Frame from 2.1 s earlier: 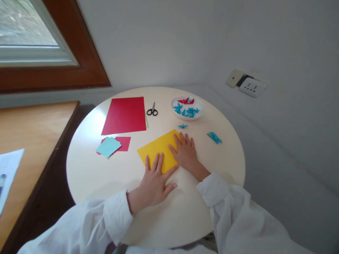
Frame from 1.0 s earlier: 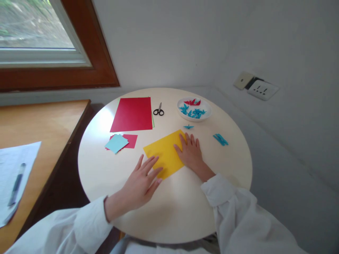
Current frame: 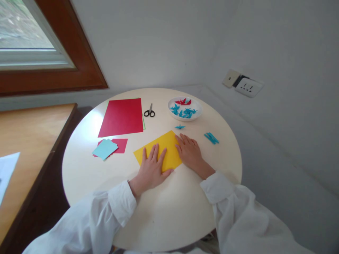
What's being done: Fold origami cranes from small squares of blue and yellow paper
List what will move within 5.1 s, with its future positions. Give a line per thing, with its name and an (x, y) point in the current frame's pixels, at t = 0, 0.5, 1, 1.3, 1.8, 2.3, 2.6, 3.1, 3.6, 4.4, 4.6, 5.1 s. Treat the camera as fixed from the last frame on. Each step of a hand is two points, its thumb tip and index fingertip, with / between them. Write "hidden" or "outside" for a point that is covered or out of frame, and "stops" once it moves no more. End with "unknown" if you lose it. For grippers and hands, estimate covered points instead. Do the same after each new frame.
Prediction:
large yellow paper sheet: (162, 150) (162, 150) (162, 150) (162, 150) (162, 150) (162, 149) (163, 149) (168, 140) (143, 147) (147, 152) (146, 153) (143, 152)
right hand: (179, 144)/(177, 136) (195, 142)/(192, 134) (177, 178)/(169, 169) (188, 165)/(180, 158) (188, 158)/(183, 150) (184, 158)/(180, 152) (184, 156)/(179, 155) (178, 137)/(175, 121) (175, 135)/(175, 135) (162, 136)/(163, 142) (163, 135)/(161, 140) (159, 145)/(153, 148)

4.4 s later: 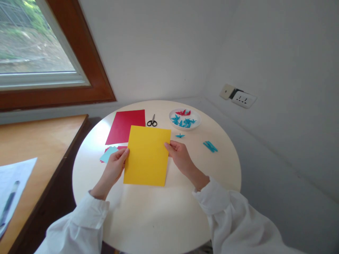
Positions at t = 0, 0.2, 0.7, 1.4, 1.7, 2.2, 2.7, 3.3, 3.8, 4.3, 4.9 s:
large yellow paper sheet: (148, 155) (147, 156) (145, 157) (143, 160) (146, 177) (145, 183) (142, 181) (147, 188) (151, 186) (167, 167) (168, 166)
left hand: (131, 150)/(134, 152) (132, 151)/(135, 152) (129, 148)/(132, 150) (134, 147)/(136, 152) (143, 157)/(139, 165) (145, 161)/(144, 170) (140, 162)/(143, 168) (146, 163)/(150, 168) (145, 165)/(144, 172) (135, 164)/(134, 170) (147, 158)/(148, 148)
right hand: (162, 143)/(163, 149) (163, 142)/(161, 147) (159, 152)/(154, 154) (174, 151)/(173, 144) (164, 152)/(157, 147) (153, 158)/(153, 163) (175, 148)/(173, 151) (161, 159)/(160, 164) (165, 154)/(164, 158) (184, 143)/(183, 145) (186, 148)/(186, 150)

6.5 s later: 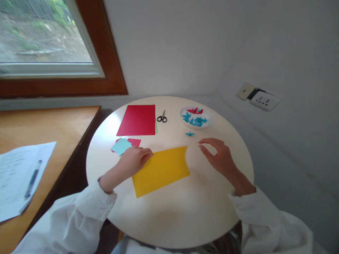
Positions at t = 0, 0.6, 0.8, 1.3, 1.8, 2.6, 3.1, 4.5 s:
large yellow paper sheet: (160, 170) (166, 176) (163, 181) (162, 181) (184, 158) (179, 169) (171, 177) (167, 177)
left hand: (148, 154)/(151, 159) (156, 158)/(159, 157) (162, 157)/(167, 159) (157, 159)/(160, 162) (142, 154)/(144, 156) (158, 155)/(160, 159) (155, 160)/(159, 163) (162, 155)/(164, 155)
right hand: (199, 146)/(198, 143) (180, 152)/(178, 155) (174, 155)/(172, 159) (178, 152)/(176, 155) (206, 141)/(206, 144) (196, 147)/(192, 144) (173, 158)/(169, 160) (183, 151)/(181, 153)

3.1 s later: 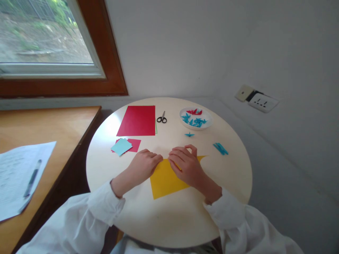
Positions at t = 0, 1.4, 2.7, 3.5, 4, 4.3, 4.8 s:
large yellow paper sheet: (171, 178) (167, 177) (186, 161) (188, 156) (185, 157) (180, 161) (168, 162)
left hand: (155, 160)/(159, 164) (161, 155)/(164, 155) (150, 155)/(152, 156) (159, 155)/(159, 147) (165, 156)/(164, 154) (161, 156)/(161, 156) (159, 154)/(157, 152)
right hand: (172, 158)/(168, 160) (183, 152)/(181, 154) (205, 140)/(206, 141) (212, 143)/(214, 143) (211, 145)/(213, 144) (206, 146)/(207, 143) (167, 173)/(163, 155)

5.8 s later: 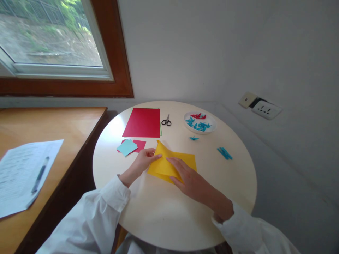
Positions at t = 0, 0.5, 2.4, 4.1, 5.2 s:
large yellow paper sheet: (172, 164) (172, 158) (197, 165) (194, 165) (180, 169)
left hand: (165, 156)/(160, 159) (165, 152)/(161, 157) (146, 126)/(145, 122) unknown
right hand: (173, 175)/(165, 159) (187, 164)/(173, 156) (217, 154)/(211, 150) (208, 152)/(203, 150) (195, 139)/(197, 144)

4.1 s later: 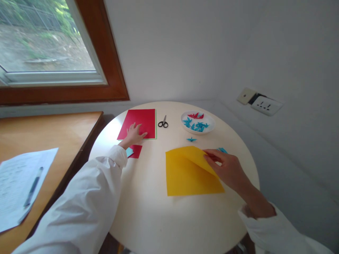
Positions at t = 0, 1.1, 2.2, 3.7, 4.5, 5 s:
large yellow paper sheet: (192, 170) (177, 174) (170, 182) stops
right hand: (206, 156)/(201, 154) (192, 142)/(195, 147) (193, 153)/(196, 159) (194, 156)/(199, 162) (195, 159)/(200, 166) (196, 161)/(200, 167)

